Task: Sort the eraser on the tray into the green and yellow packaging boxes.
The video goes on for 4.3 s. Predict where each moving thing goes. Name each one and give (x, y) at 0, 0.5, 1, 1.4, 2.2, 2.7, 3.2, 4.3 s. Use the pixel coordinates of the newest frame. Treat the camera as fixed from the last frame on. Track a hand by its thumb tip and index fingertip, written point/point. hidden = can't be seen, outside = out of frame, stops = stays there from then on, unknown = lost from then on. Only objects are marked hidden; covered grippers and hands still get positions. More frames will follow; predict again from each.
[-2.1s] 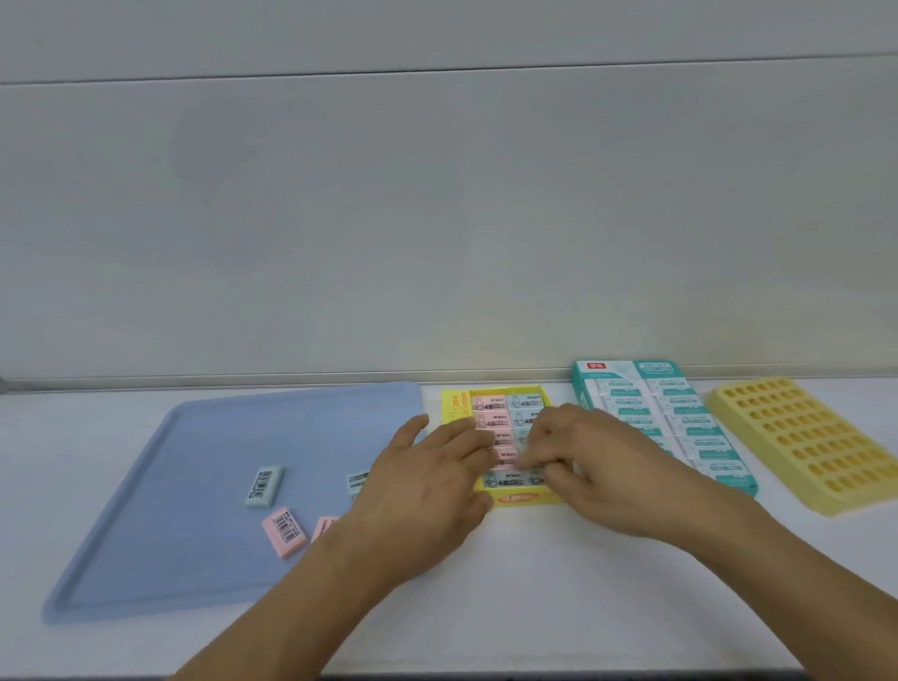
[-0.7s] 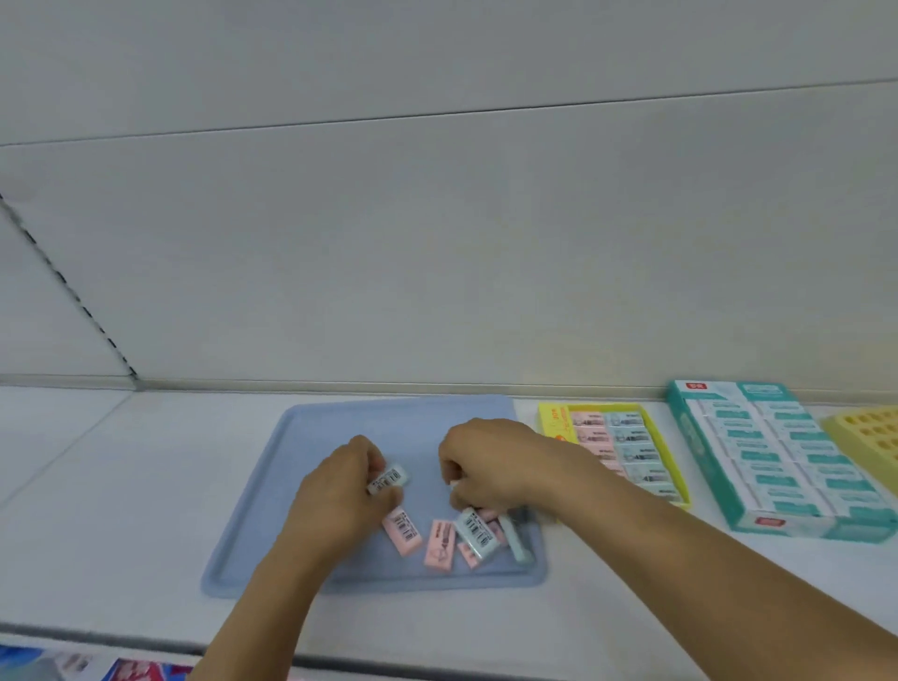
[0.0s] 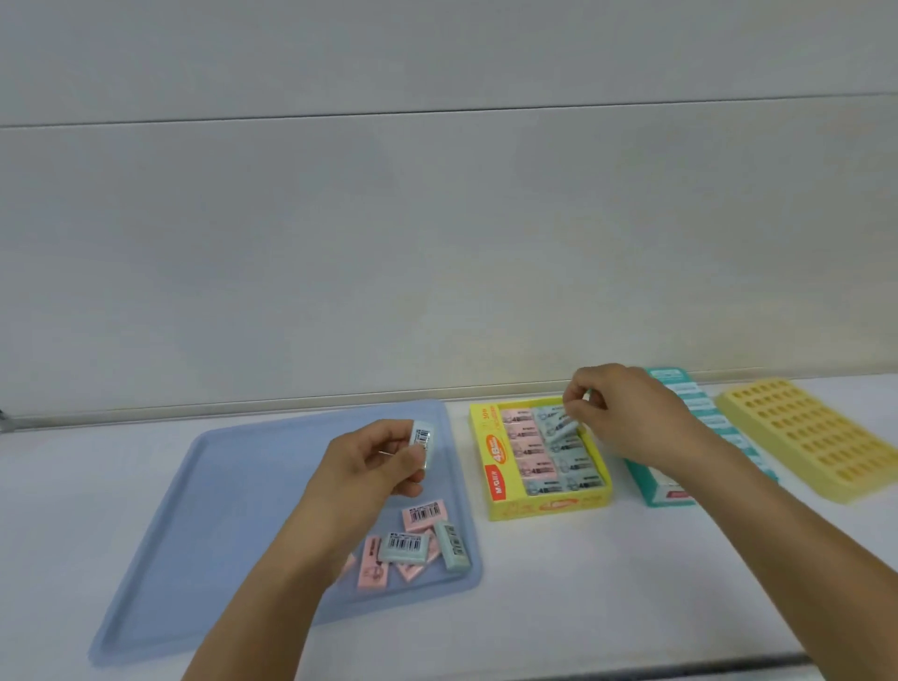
light blue eraser: (421, 442) (455, 430) (528, 406) (569, 448) (559, 428) (557, 425) (557, 425) hidden
light blue eraser: (560, 428) (552, 409) stops
light blue eraser: (543, 486) (543, 486) (543, 486) (543, 486) (543, 486) (540, 487) (548, 486) (364, 420)
left hand: (418, 452)/(431, 440) (451, 442)/(455, 417) (516, 420)/(528, 404) (543, 466)/(526, 428) (510, 454)/(520, 415) (533, 492)/(520, 418) (535, 483)/(541, 460) (351, 416)/(370, 412)
right hand: (566, 402)/(566, 409) (550, 409)/(548, 402) (533, 410)/(529, 406) (596, 442)/(554, 435) (559, 423)/(548, 421) (539, 483)/(539, 471) (545, 504)/(553, 472) (462, 469)/(460, 477)

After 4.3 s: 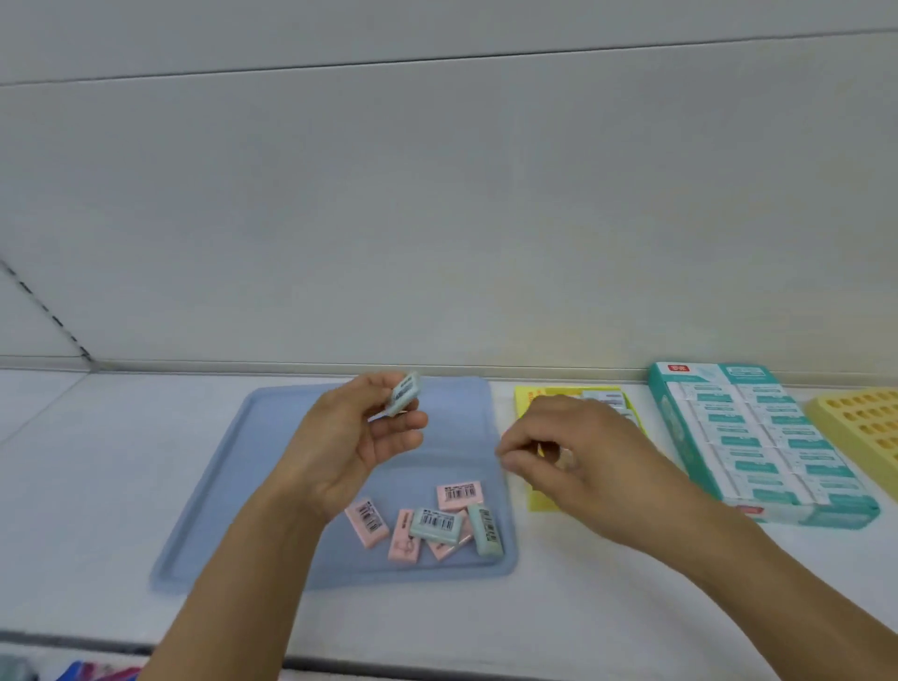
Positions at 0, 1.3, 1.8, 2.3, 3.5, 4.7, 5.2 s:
light blue eraser: (403, 393) (460, 426) hidden hidden hidden hidden (540, 462)
pink eraser: (460, 494) (548, 416) (582, 464) (577, 465) (586, 478) stops
left hand: (390, 388)/(409, 386) (522, 418)/(529, 406) (575, 500)/(575, 444) (563, 483)/(569, 421) (556, 480)/(548, 406) (580, 478)/(598, 405) (504, 368)/(551, 339)
right hand: (500, 455)/(497, 463) (554, 424)/(541, 388) (584, 472)/(595, 475) (575, 468)/(586, 468) (590, 468)/(574, 468) (625, 541)/(579, 493) (570, 461)/(558, 413)

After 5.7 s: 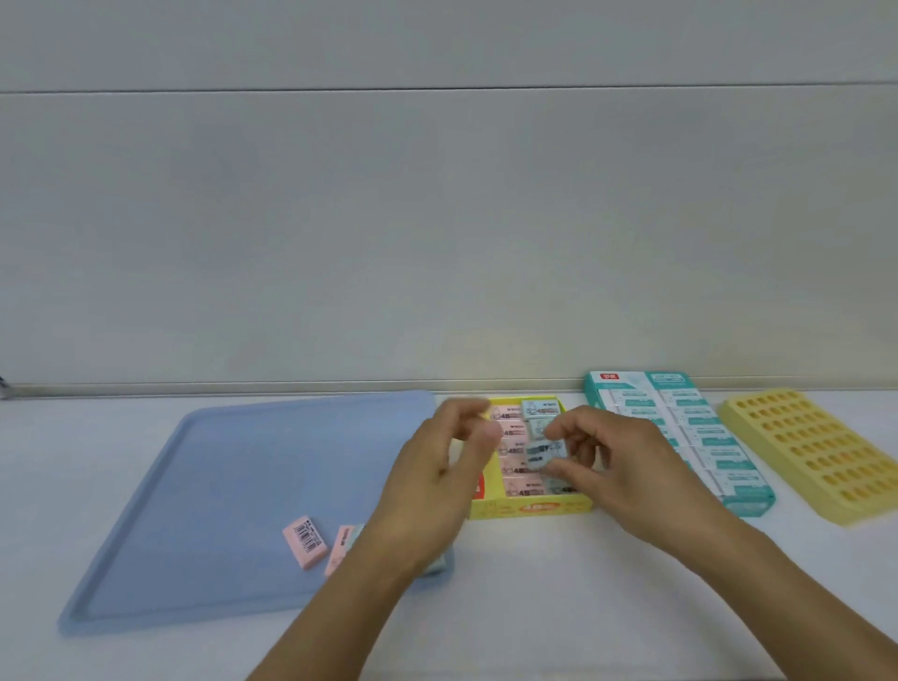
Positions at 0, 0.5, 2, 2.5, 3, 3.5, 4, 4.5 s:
pink eraser: (341, 549) (341, 549) (331, 534) (472, 465) (510, 462) (521, 394) (507, 413) (506, 412)
light blue eraser: (355, 536) (355, 536) (406, 472) (562, 476) (562, 465) hidden hidden hidden
left hand: (497, 413)/(500, 404) (520, 486)/(522, 465) (352, 554)/(334, 516) (483, 468)/(492, 453) (486, 452)/(500, 441) (509, 411)/(508, 415) (512, 468)/(476, 402) (512, 470)/(479, 400)
right hand: (539, 467)/(543, 442) (562, 428)/(530, 439) (401, 478)/(403, 478) (577, 478)/(577, 492) (565, 456)/(569, 453) (526, 395)/(519, 415) (501, 405)/(514, 412) (501, 412)/(499, 399)

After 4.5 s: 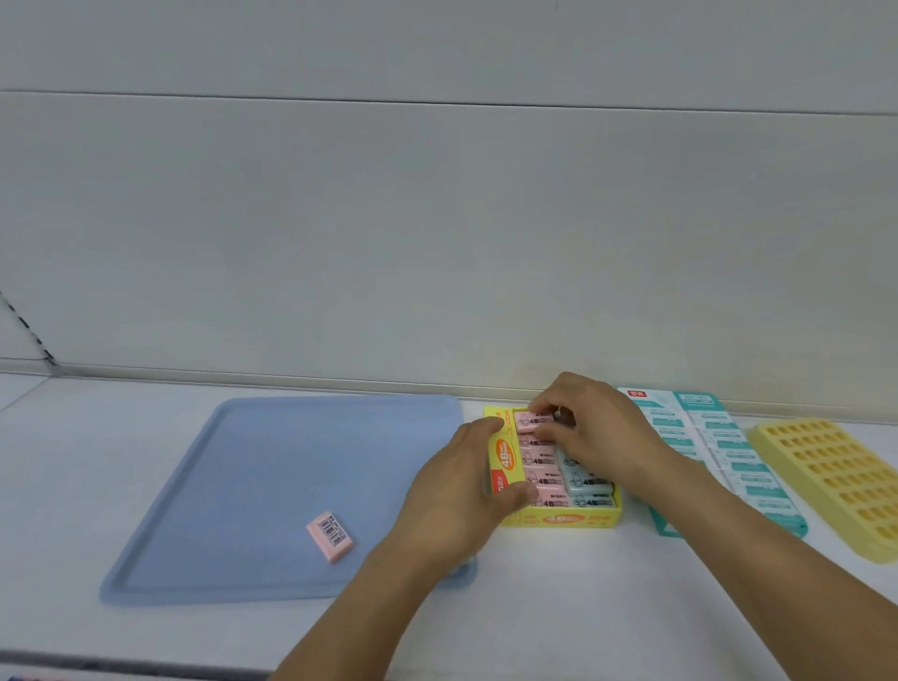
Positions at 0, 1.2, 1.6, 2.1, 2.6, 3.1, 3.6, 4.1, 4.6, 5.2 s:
pink eraser: (330, 535) (330, 535) (332, 535) (385, 477) (480, 437) (481, 445) (474, 444) (467, 442) (506, 407) (539, 419)
pink eraser: hidden hidden (419, 534) (482, 446) (540, 427) (543, 436) (536, 437) stops
left hand: (539, 480)/(507, 408) (537, 480)/(507, 409) (336, 555)/(353, 516) (395, 464)/(408, 462) (533, 429)/(534, 448) (535, 433)/(528, 443) (542, 473)/(503, 417) (421, 377)/(481, 404) (435, 360)/(508, 376) (514, 417)/(524, 420)
right hand: (528, 421)/(526, 409) (532, 417)/(533, 425) (421, 528)/(413, 505) (473, 453)/(449, 438) (547, 406)/(553, 406) (540, 442)/(537, 424) (534, 435)/(535, 432) (532, 431)/(521, 410) (497, 414)/(508, 413) (531, 437)/(539, 415)

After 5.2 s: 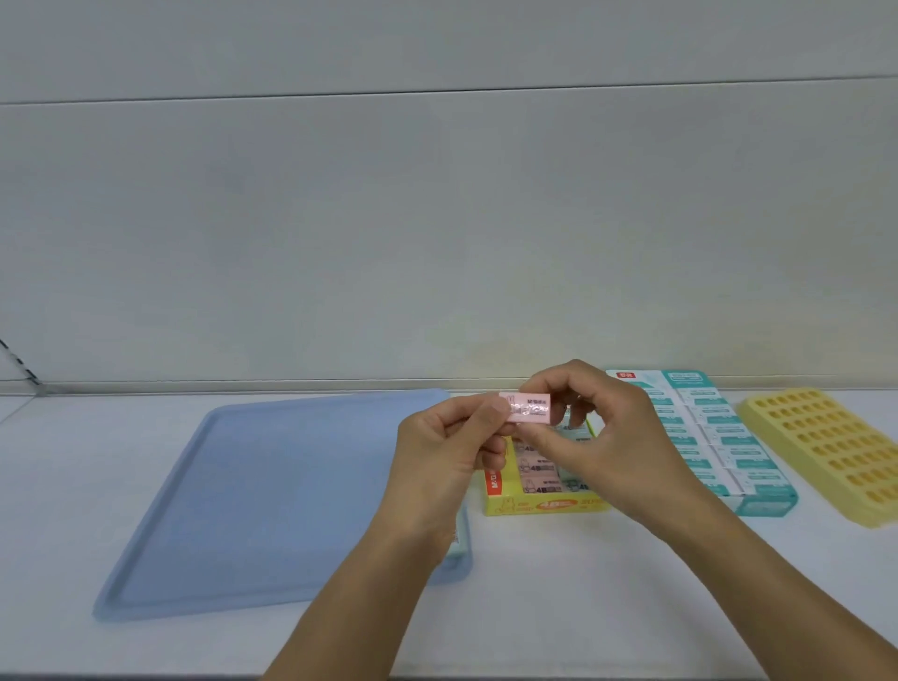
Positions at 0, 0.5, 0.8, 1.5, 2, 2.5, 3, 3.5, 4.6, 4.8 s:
pink eraser: (525, 407) (529, 433) (532, 445) hidden hidden hidden hidden hidden hidden hidden
light blue eraser: (456, 545) (456, 545) (456, 545) (456, 545) (468, 461) (530, 432) (576, 438) (580, 474) (587, 480) (586, 482)
left hand: (500, 406)/(511, 408) (534, 470)/(509, 404) (535, 470)/(508, 400) (430, 487)/(428, 472) (472, 477)/(454, 468) (509, 432)/(520, 417) (521, 446)/(532, 415) (538, 485)/(543, 433) (566, 489)/(570, 452) (562, 490)/(570, 448)
right hand: (518, 426)/(524, 403) (523, 448)/(526, 433) (532, 457)/(532, 433) (520, 418)/(509, 389) (483, 457)/(469, 448) (531, 446)/(530, 406) (581, 420)/(567, 421) (569, 459)/(559, 464) (595, 495)/(574, 485) (595, 492)/(574, 484)

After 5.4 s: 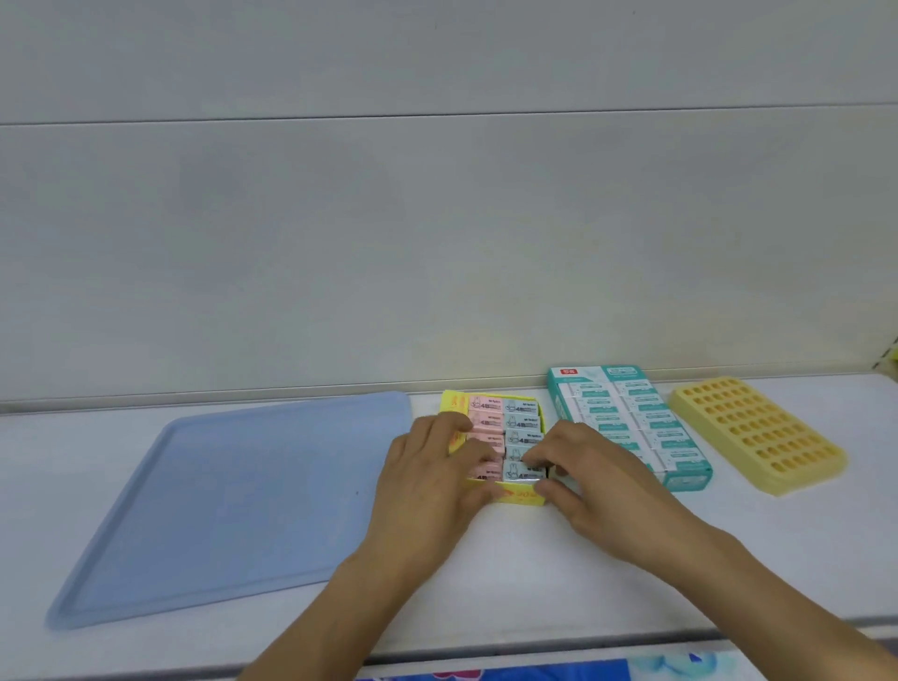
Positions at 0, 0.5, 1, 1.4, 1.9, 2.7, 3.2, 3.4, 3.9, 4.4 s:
yellow eraser box: (494, 448) (488, 438) (491, 441) (495, 445) (491, 442) (493, 440) (491, 440) (500, 437) (465, 446) (447, 453)
green eraser box: (626, 427) (626, 427) (626, 427) (626, 427) (626, 427) (626, 427) (626, 427) (616, 426) (593, 424) (583, 419)
light blue eraser: (523, 470) hidden hidden hidden hidden hidden hidden hidden hidden (479, 475)
left hand: (500, 484)/(492, 461) (503, 483)/(485, 441) (490, 473)/(476, 443) (488, 472)/(485, 467) (487, 493)/(490, 479) (514, 478)/(485, 457) (528, 489)/(515, 425) (544, 486)/(482, 366) (515, 469)/(444, 401) (424, 407)/(401, 442)
right hand: (531, 475)/(518, 456) (487, 472)/(463, 440) (495, 471)/(479, 458) (492, 469)/(503, 458) (496, 459)/(501, 455) (523, 471)/(515, 396) (520, 463)/(522, 393) (590, 453)/(622, 372) (593, 475)/(621, 387) (474, 504)/(460, 449)

